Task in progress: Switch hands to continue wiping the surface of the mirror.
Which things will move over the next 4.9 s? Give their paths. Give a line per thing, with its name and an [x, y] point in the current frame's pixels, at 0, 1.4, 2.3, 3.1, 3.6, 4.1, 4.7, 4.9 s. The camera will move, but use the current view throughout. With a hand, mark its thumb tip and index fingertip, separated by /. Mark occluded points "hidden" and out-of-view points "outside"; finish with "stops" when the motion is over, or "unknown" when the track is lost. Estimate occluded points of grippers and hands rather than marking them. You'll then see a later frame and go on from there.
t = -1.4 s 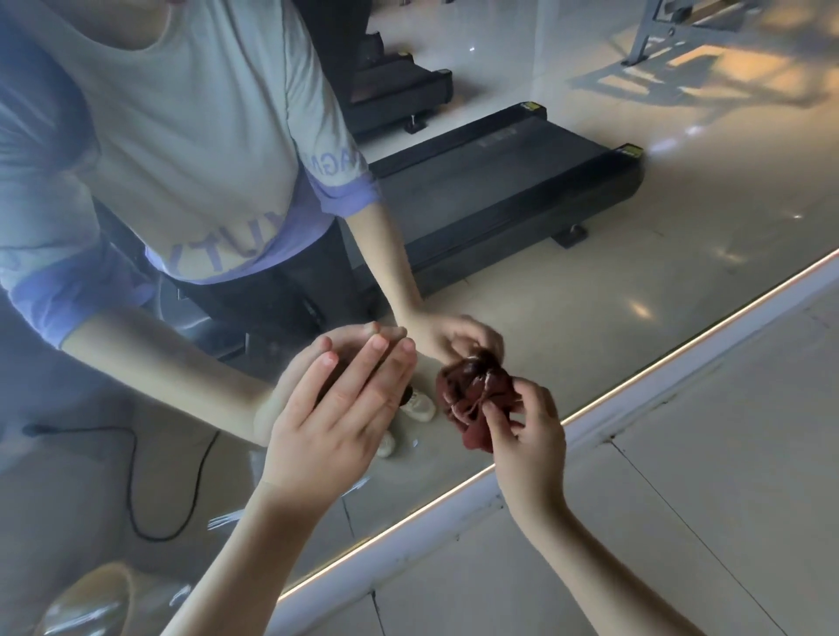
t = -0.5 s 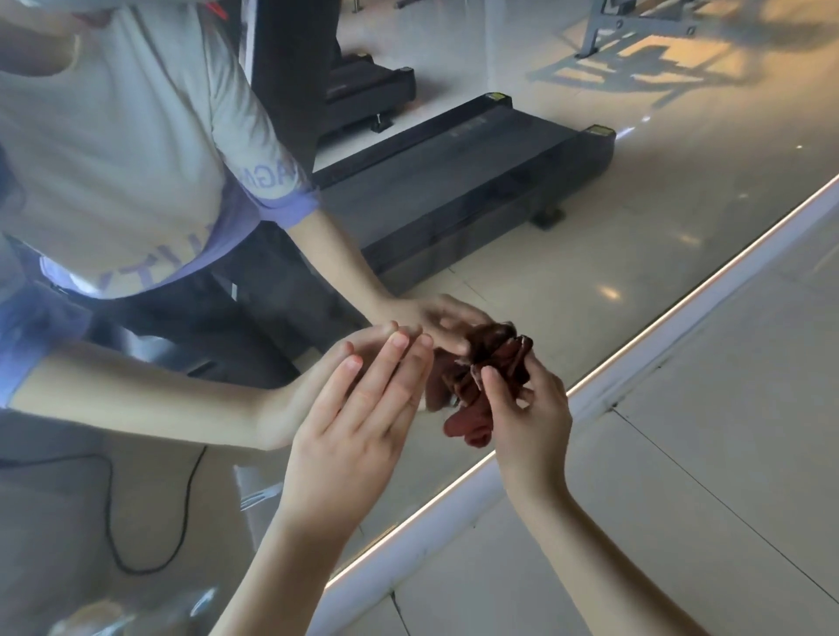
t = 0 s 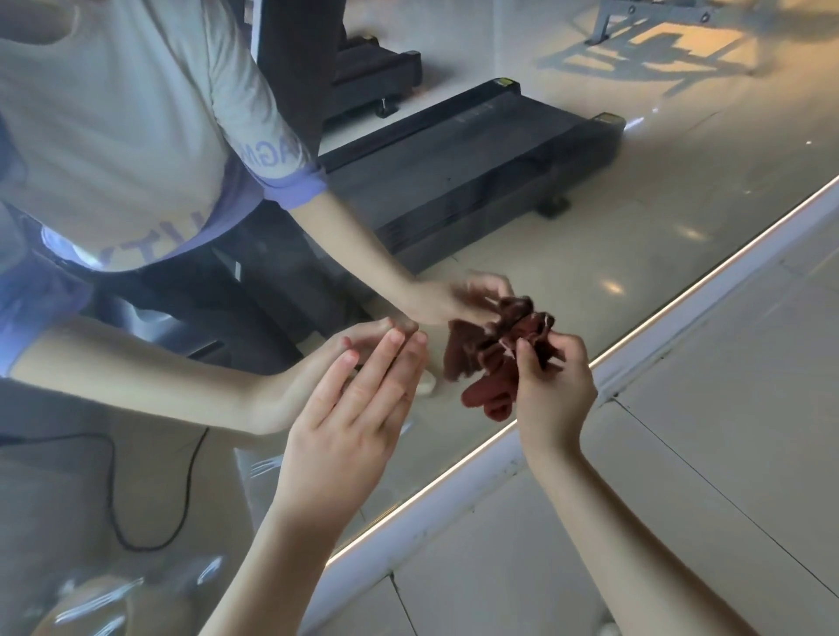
dark red cloth: [511, 363] [482, 353] [454, 388] [417, 449] [396, 448] [413, 431] [361, 457] [397, 435]
left hand: [382, 381]/[408, 332] [316, 417]/[337, 362] [316, 419]/[336, 368] [298, 441]/[322, 391] [279, 460]/[304, 407] [279, 463]/[304, 411] [232, 489]/[241, 443] [209, 507]/[219, 454]
right hand: [523, 341]/[532, 340] [480, 344]/[502, 311] [446, 381]/[468, 364] [425, 425]/[428, 433] [388, 481]/[378, 431] [396, 447]/[453, 389] [348, 467]/[385, 424] [388, 442]/[430, 402]

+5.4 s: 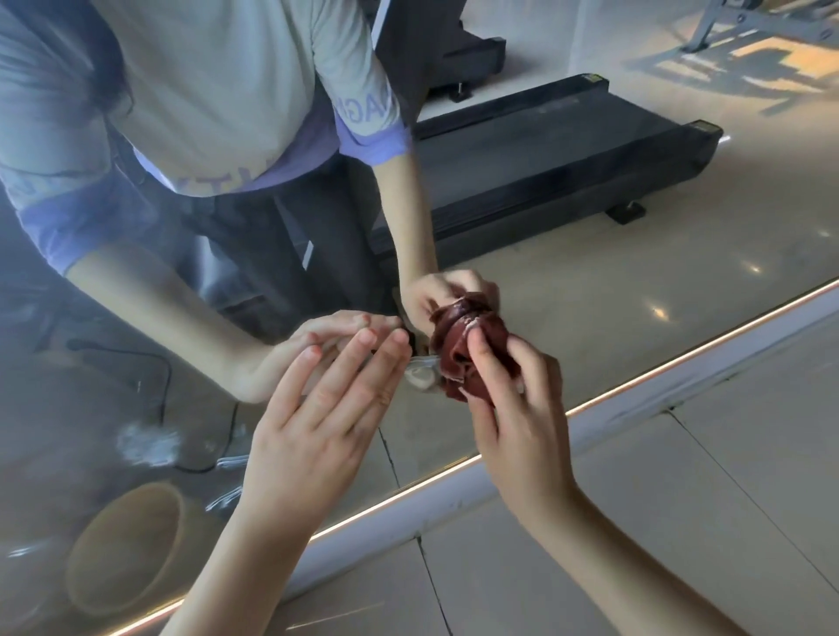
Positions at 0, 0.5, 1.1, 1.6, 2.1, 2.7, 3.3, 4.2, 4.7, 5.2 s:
dark red cloth: [475, 351] [507, 325] [467, 381] [478, 379] [436, 361] [412, 401] [495, 332] [471, 307] [466, 366] [472, 330]
left hand: [363, 382]/[394, 334] [362, 382]/[395, 334] [345, 391]/[377, 346] [325, 401]/[351, 354] [312, 406]/[323, 356] [315, 402]/[324, 358] [311, 403]/[327, 357] [297, 401]/[307, 341] [294, 392]/[318, 336] [294, 392]/[320, 336]
right hand: [480, 374]/[479, 325] [509, 342]/[519, 306] [453, 394]/[491, 354] [460, 393]/[505, 352] [450, 369]/[446, 334] [429, 394]/[395, 387] [481, 342]/[518, 298] [475, 306]/[524, 267] [480, 350]/[519, 318] [485, 333]/[522, 291]

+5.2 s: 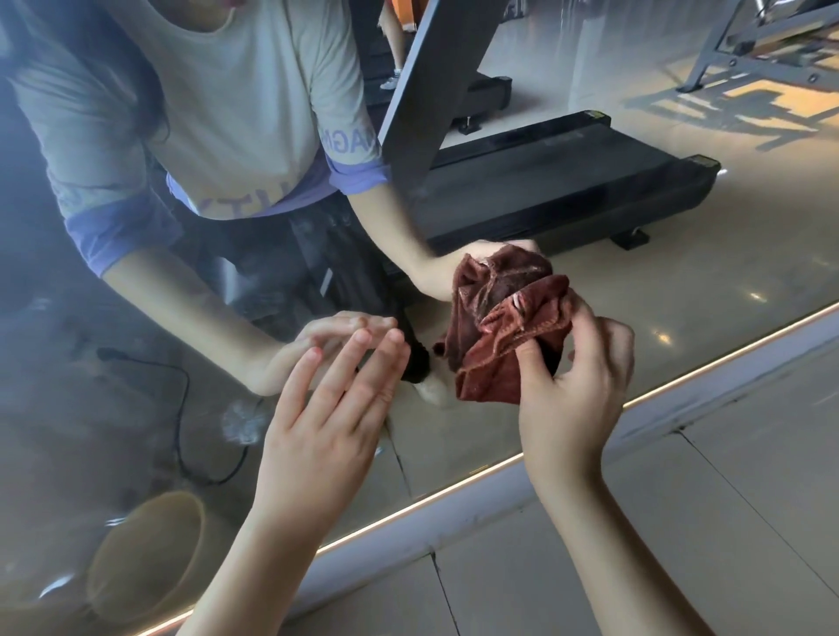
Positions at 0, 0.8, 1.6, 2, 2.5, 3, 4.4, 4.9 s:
dark red cloth: [514, 334] [519, 321] [477, 340] [484, 336] [516, 324] [492, 322] [412, 388] [365, 409]
left hand: [359, 386]/[391, 334] [369, 386]/[395, 336] [364, 367]/[390, 313] [364, 367]/[387, 310] [364, 372]/[391, 316] [358, 370]/[386, 316] [219, 423]/[193, 370] unknown
right hand: [527, 336]/[558, 300] [473, 351]/[542, 309] [473, 331]/[486, 322] [494, 332]/[507, 318] [501, 320]/[540, 295] [480, 332]/[501, 301] [404, 390]/[429, 371] [361, 412]/[389, 388]

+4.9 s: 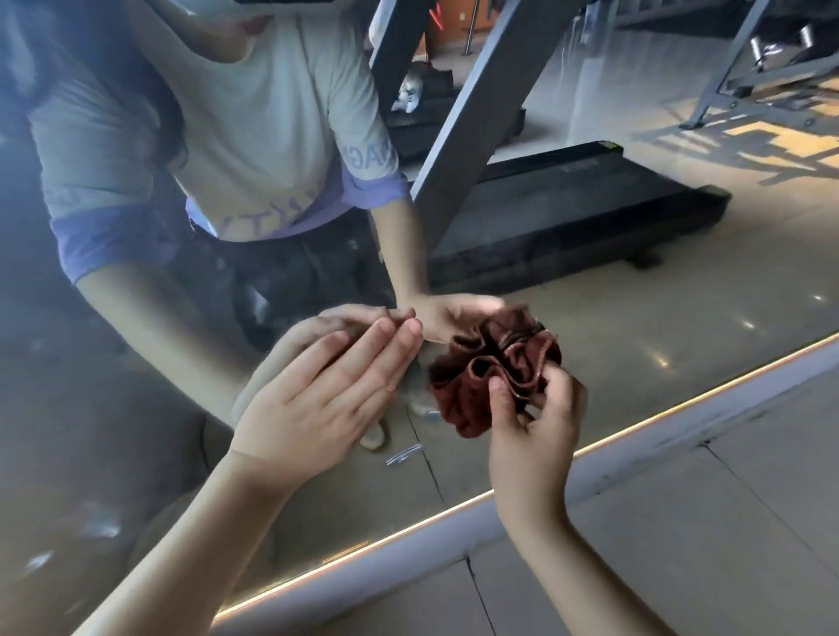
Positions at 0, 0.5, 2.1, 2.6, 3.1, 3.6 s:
dark red cloth: [501, 378] [504, 371] [482, 427] [454, 448] [453, 442] [404, 419]
right hand: [499, 380]/[523, 360] [492, 375]/[534, 351] [473, 413]/[497, 405] [460, 441]/[477, 423] [447, 443]/[481, 425] [418, 425]/[423, 390]

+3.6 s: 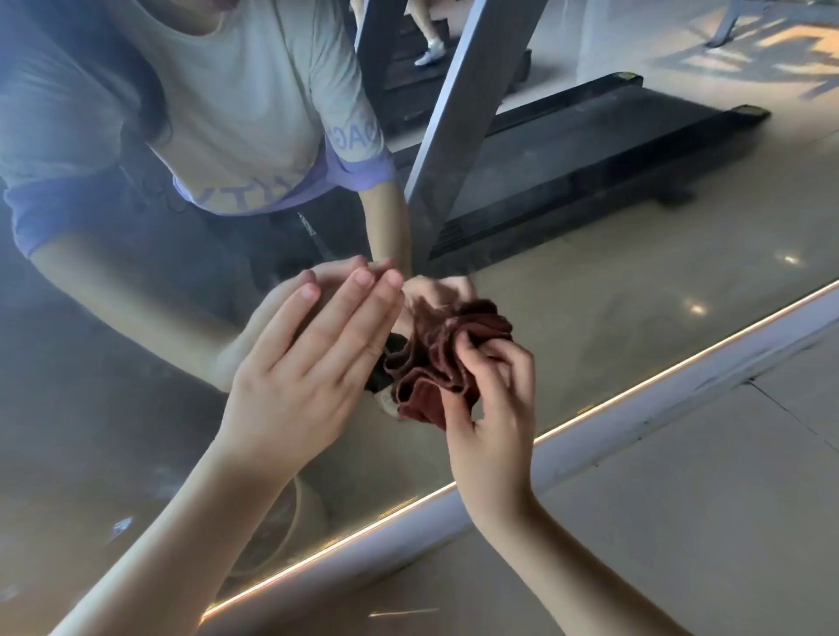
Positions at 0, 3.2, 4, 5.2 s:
dark red cloth: [448, 367] [488, 390] [479, 390] [448, 411]
left hand: [348, 342]/[375, 273] [375, 348]/[401, 287] [378, 348]/[399, 287] [371, 353]/[403, 296]
right hand: [463, 372]/[465, 336] [480, 388]/[497, 362] [479, 380]/[489, 369] [442, 409]/[460, 388]

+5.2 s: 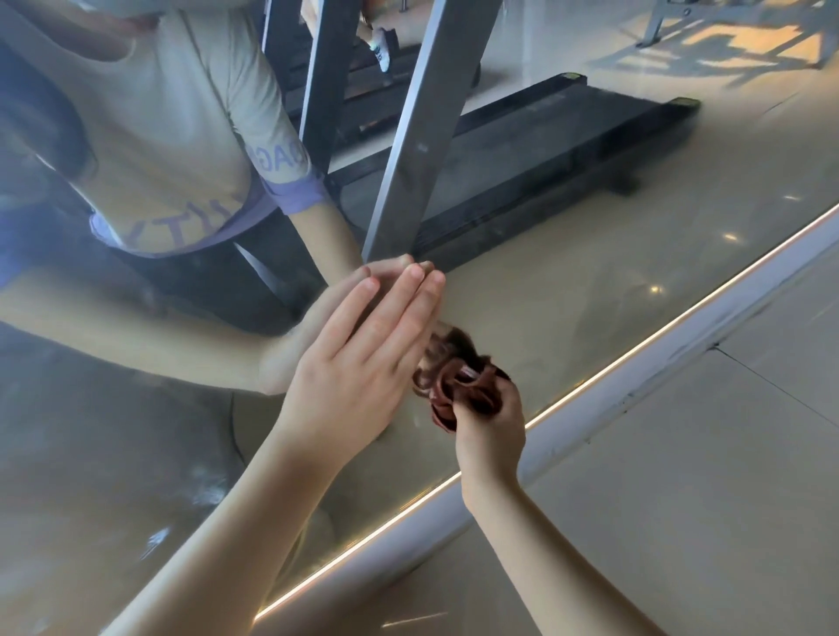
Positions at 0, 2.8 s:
dark red cloth: [465, 389] [421, 359]
left hand: [401, 332]/[427, 274] [198, 404]/[232, 370]
right hand: [459, 389]/[476, 365] [416, 377]/[455, 318]

